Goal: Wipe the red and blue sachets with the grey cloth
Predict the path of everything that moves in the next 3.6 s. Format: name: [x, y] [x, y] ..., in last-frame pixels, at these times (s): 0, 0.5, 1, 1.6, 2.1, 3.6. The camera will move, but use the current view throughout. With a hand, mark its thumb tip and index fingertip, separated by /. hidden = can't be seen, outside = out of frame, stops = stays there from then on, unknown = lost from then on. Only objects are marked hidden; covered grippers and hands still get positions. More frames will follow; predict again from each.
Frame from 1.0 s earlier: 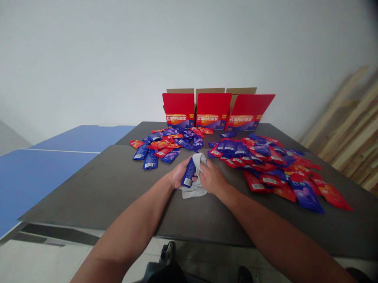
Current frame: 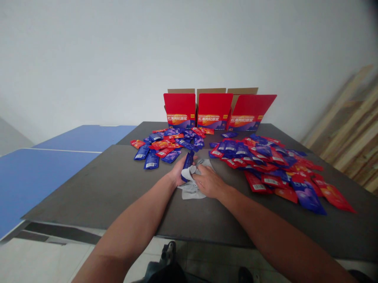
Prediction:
blue sachet: [188, 165] [189, 173] [179, 161] [188, 164] [191, 173] [191, 175]
left hand: [190, 155]/[198, 158] [196, 158]/[196, 169] [180, 152]/[186, 151] [187, 153]/[196, 153] [194, 160]/[200, 159] [201, 165]/[199, 171]
right hand: [196, 181]/[190, 177] [202, 172]/[197, 164] [204, 170]/[202, 161] [199, 179]/[189, 176] [205, 173]/[197, 163] [203, 171]/[200, 164]

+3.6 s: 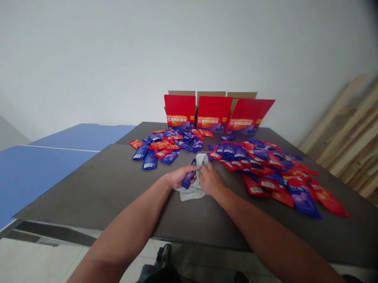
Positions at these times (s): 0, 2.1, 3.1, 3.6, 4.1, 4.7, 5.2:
blue sachet: [150, 160] [150, 160] [145, 156] [178, 161] [188, 164] [191, 170] [185, 166]
left hand: [199, 167]/[197, 172] [207, 143]/[207, 144] [146, 151]/[148, 152] [181, 160]/[187, 155] [189, 162]/[196, 156] [187, 177]/[199, 164] [185, 155]/[193, 159]

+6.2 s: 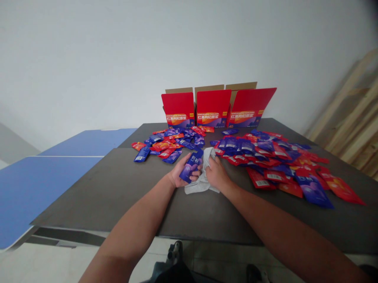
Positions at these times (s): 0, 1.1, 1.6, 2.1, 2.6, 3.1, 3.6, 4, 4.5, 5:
blue sachet: [192, 166] [191, 165] [187, 160] [194, 167] [190, 164] [191, 169] [192, 169] [186, 164] [191, 173] [186, 164]
left hand: [192, 154]/[200, 162] [193, 158]/[199, 163] [185, 152]/[190, 150] [195, 159]/[200, 155] [188, 153]/[198, 154] [188, 152]/[198, 163] [194, 155]/[201, 164] [186, 153]/[196, 155] [196, 155]/[199, 166] [186, 152]/[194, 158]
right hand: [208, 167]/[205, 156] [208, 167]/[204, 159] [205, 173]/[195, 165] [208, 169]/[200, 161] [211, 166]/[205, 154] [199, 176]/[191, 169] [207, 169]/[203, 158] [202, 174]/[193, 165] [202, 174]/[194, 163] [206, 168]/[202, 156]

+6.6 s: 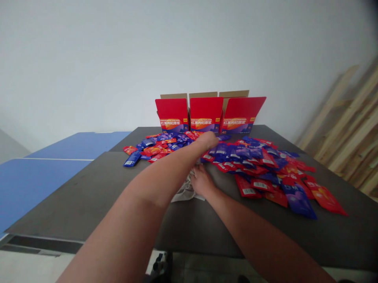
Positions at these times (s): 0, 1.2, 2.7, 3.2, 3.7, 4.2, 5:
grey cloth: [187, 189] [184, 183] [185, 188] [184, 188] [189, 185] [194, 181] [187, 186]
blue sachet: hidden hidden [178, 182] [176, 173] [180, 178] [182, 180] [181, 173]
right hand: [191, 175]/[188, 167] [194, 175]/[190, 164] [191, 180]/[185, 170] [191, 181]/[184, 172] [194, 179]/[187, 170] [199, 175]/[195, 162] [193, 184]/[184, 180]

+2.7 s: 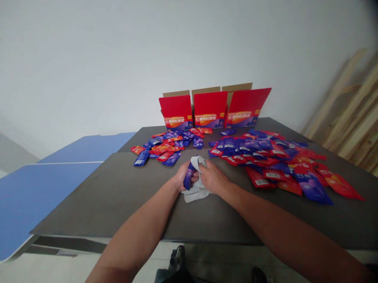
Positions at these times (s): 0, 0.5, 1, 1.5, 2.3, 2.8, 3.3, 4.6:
grey cloth: [197, 182] [195, 183] [200, 180] [205, 175] [198, 180] [201, 178] [205, 176] [208, 173]
blue sachet: [189, 177] [186, 169] [191, 173] [193, 175] [191, 169] [196, 174] [194, 173] [196, 171]
left hand: [196, 160]/[200, 167] [187, 156]/[195, 156] [194, 164]/[201, 161] [194, 173]/[201, 163] [190, 161]/[193, 159] [197, 164]/[197, 164] [197, 161]/[199, 165] [197, 170]/[203, 161]
right hand: [202, 174]/[195, 165] [202, 175]/[194, 167] [205, 174]/[196, 165] [209, 169]/[204, 157] [205, 178]/[195, 175] [209, 173]/[198, 166] [213, 168]/[207, 156] [212, 168]/[207, 156]

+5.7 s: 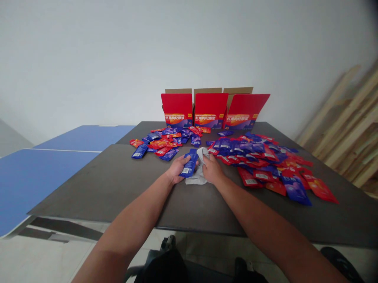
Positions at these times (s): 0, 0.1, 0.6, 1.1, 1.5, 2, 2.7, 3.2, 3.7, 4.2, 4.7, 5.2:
grey cloth: [198, 169] [197, 169] [195, 170] [193, 170] [192, 170] [192, 170] [189, 183] [195, 180] [200, 176] [191, 179] [197, 177] [189, 182]
blue sachet: [190, 164] [187, 160] [208, 165] [230, 171] stops
blue sachet: [169, 155] [169, 155] [169, 155] [169, 155] [169, 155] [175, 154] [184, 161] [188, 167] [188, 165] [188, 166] [189, 165] [184, 159]
left hand: [192, 156]/[194, 157] [189, 152]/[190, 154] [228, 151]/[232, 150] [206, 150]/[206, 152] [175, 158]/[169, 155] [173, 160]/[173, 157] [182, 150]/[192, 153] [191, 156]/[197, 164] [189, 154]/[196, 162] [192, 157]/[193, 164] [189, 154]/[193, 167] [182, 156]/[193, 151]

